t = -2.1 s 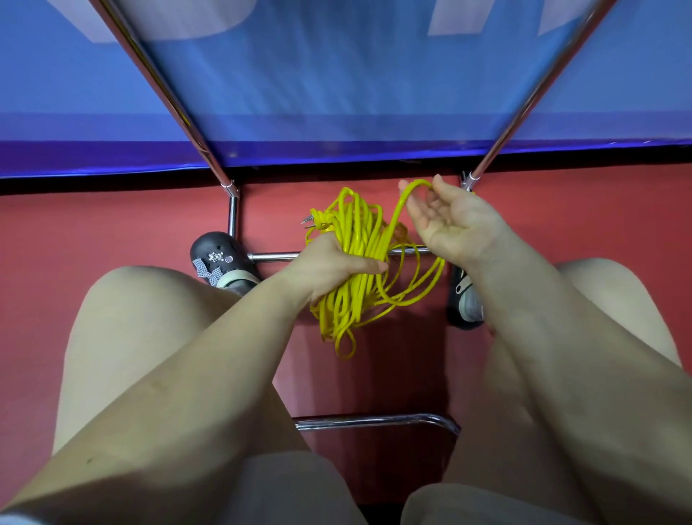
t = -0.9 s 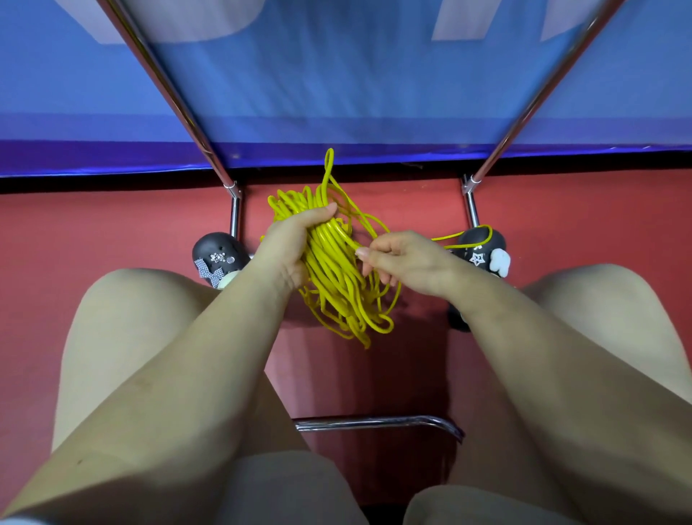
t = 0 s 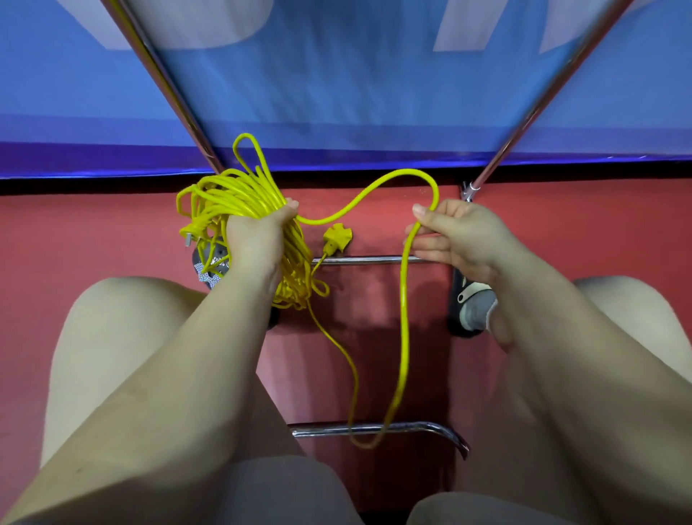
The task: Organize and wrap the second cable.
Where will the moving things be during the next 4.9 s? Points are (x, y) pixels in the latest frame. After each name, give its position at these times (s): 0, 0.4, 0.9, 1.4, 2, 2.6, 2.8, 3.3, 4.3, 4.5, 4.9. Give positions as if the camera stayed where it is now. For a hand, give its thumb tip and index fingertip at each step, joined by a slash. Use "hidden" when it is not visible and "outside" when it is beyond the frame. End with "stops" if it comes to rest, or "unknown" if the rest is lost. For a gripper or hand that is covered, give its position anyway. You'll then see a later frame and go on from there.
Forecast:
coiled yellow extension cable: (265, 225) (310, 231) (362, 272) (333, 260) (312, 254) (361, 271) (358, 272) (339, 260) (328, 243) (339, 245) (356, 254)
left hand: (298, 203)/(288, 201) (354, 232)/(339, 223) (397, 267)/(386, 256) (347, 222)/(336, 227) (335, 220)/(328, 222) (388, 268)/(387, 252) (397, 271)/(389, 260) (359, 234)/(355, 235) (357, 239)/(349, 225) (377, 255)/(365, 232) (383, 258)/(376, 235)
right hand: (411, 207)/(423, 218) (408, 198)/(426, 211) (411, 196)/(431, 210) (348, 278)/(367, 284) (392, 226)/(390, 214) (412, 212)/(414, 209) (418, 205)/(415, 205) (364, 271)/(374, 264) (390, 205)/(399, 208) (399, 198)/(405, 204) (413, 191)/(407, 198)

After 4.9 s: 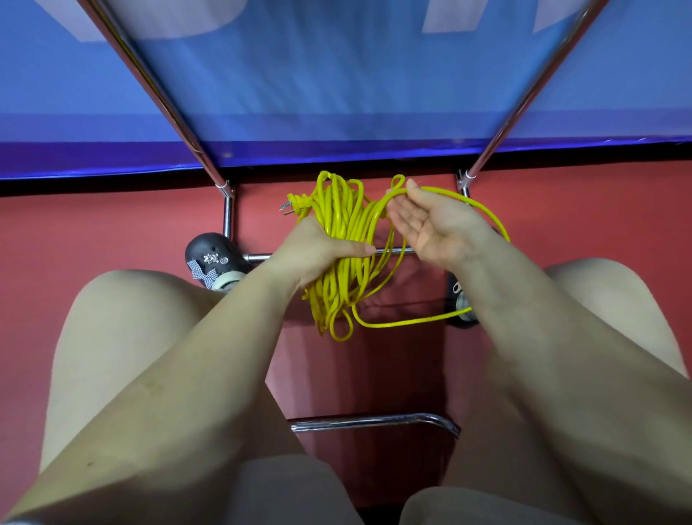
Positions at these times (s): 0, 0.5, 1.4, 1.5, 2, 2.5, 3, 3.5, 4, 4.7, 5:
coiled yellow extension cable: (346, 249) (322, 238) (330, 256) (337, 256) (336, 253) (324, 251) (327, 256) (329, 257) (330, 258) (321, 255) (323, 250)
left hand: (373, 252)/(366, 228) (332, 196)/(329, 197) (356, 237)/(359, 221) (363, 242)/(367, 226) (364, 238)/(357, 218) (336, 204)/(335, 211) (345, 214)/(341, 219) (345, 208)/(343, 221) (351, 221)/(350, 223) (338, 199)/(340, 211) (336, 192)/(337, 206)
right hand: (402, 181)/(396, 189) (358, 250)/(354, 243) (364, 216)/(361, 215) (371, 207)/(372, 207) (381, 193)/(374, 197) (354, 256)/(360, 245) (343, 264)/(356, 255) (348, 249)/(353, 246) (388, 193)/(390, 193) (352, 253)/(353, 242) (333, 236)/(338, 224)

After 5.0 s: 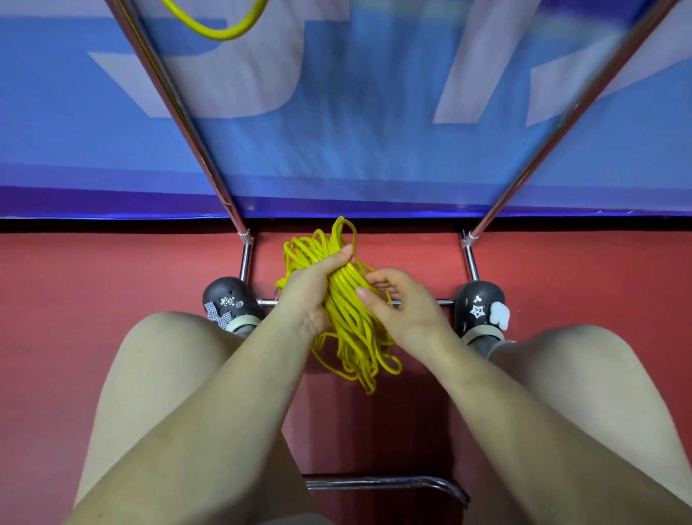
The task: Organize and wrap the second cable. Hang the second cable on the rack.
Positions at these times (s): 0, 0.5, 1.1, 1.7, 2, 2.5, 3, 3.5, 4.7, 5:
coiled yellow extension cable: (344, 303) (360, 307) (521, 276) hidden hidden hidden hidden hidden hidden hidden
left hand: (357, 252)/(358, 264) (415, 296)/(410, 272) (557, 164)/(602, 132) unknown
right hand: (354, 291)/(359, 280) (402, 224)/(381, 191) unknown

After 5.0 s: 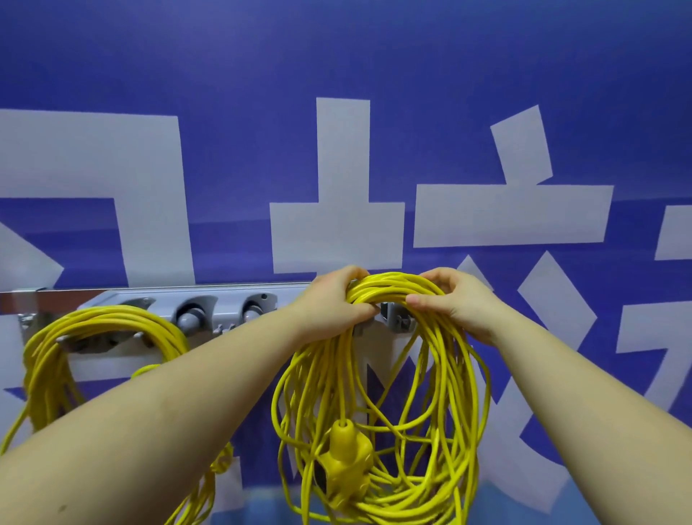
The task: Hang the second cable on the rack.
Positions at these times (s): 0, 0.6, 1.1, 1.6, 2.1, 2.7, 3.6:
coiled yellow extension cable: (381, 395) (380, 401) (376, 405) (372, 410) (372, 421) (374, 422) (375, 400)
left hand: (381, 303)/(376, 280) (377, 305)/(369, 276) (366, 305)/(366, 275) (357, 316)/(357, 287) (362, 324)/(361, 284) (360, 320)/(350, 297) (339, 277)/(342, 264)
right hand: (405, 299)/(408, 280) (400, 295)/(410, 288) (420, 298)/(417, 288) (421, 302)/(422, 298) (409, 303)/(418, 290) (391, 330)/(402, 307) (398, 272)/(403, 269)

